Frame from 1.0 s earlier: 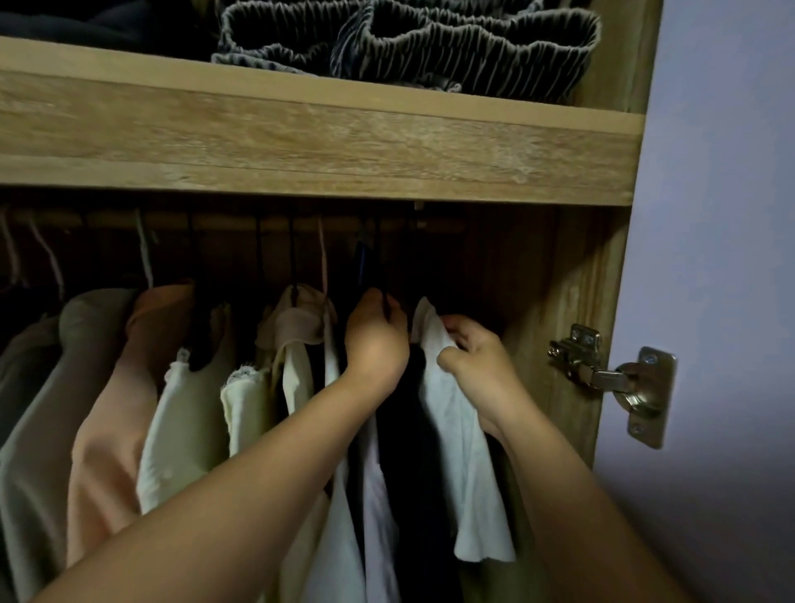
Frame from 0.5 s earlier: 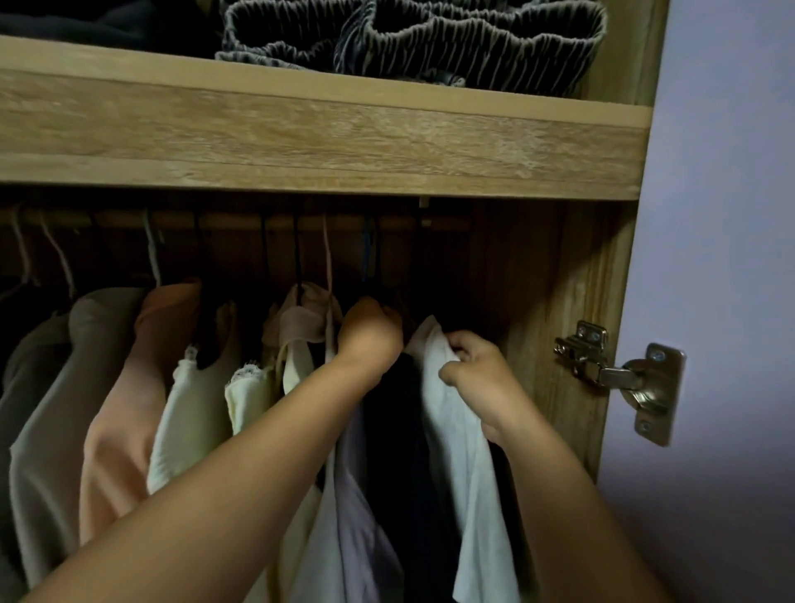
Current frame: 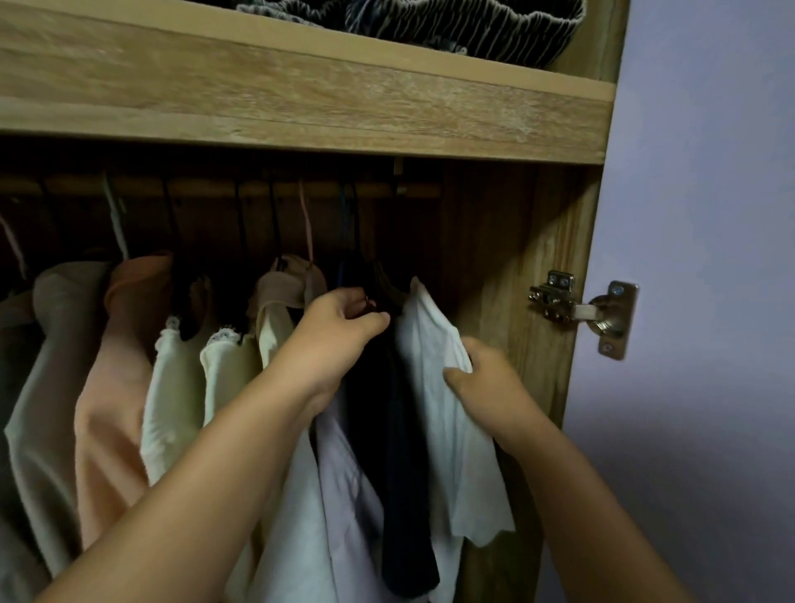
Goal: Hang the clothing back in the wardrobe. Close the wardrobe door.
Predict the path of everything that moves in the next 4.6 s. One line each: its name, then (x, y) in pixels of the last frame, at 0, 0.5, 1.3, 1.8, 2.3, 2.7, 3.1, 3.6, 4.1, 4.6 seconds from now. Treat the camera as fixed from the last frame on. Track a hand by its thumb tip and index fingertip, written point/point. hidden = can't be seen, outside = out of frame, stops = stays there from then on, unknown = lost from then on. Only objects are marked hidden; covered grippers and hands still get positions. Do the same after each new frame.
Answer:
pale blue T-shirt on a hanger: (455, 423) (453, 445) stops
left hand: (384, 311)/(370, 283) (364, 478)/(370, 456) unknown
right hand: (444, 364)/(435, 353) (449, 499)/(442, 465) unknown

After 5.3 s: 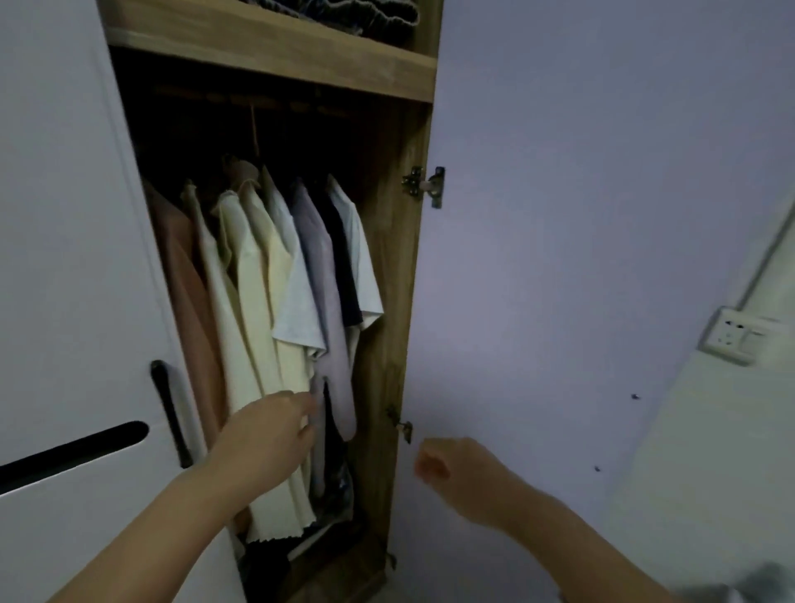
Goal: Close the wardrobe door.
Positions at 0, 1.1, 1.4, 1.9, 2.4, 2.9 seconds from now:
white wardrobe door with lilac inner face: (565, 286) (583, 304) (549, 317) (374, 279) (328, 251) (321, 242)
left hand: (320, 407)/(325, 397) (410, 469)/(407, 464) (331, 492)/(330, 467) (114, 549)/(126, 516) (53, 538)/(71, 501) (70, 502)/(78, 472)
right hand: (425, 461)/(411, 472) (599, 444)/(613, 414) (503, 488)/(534, 453) (299, 473)/(327, 435) (192, 434)/(237, 389) (182, 421)/(226, 380)

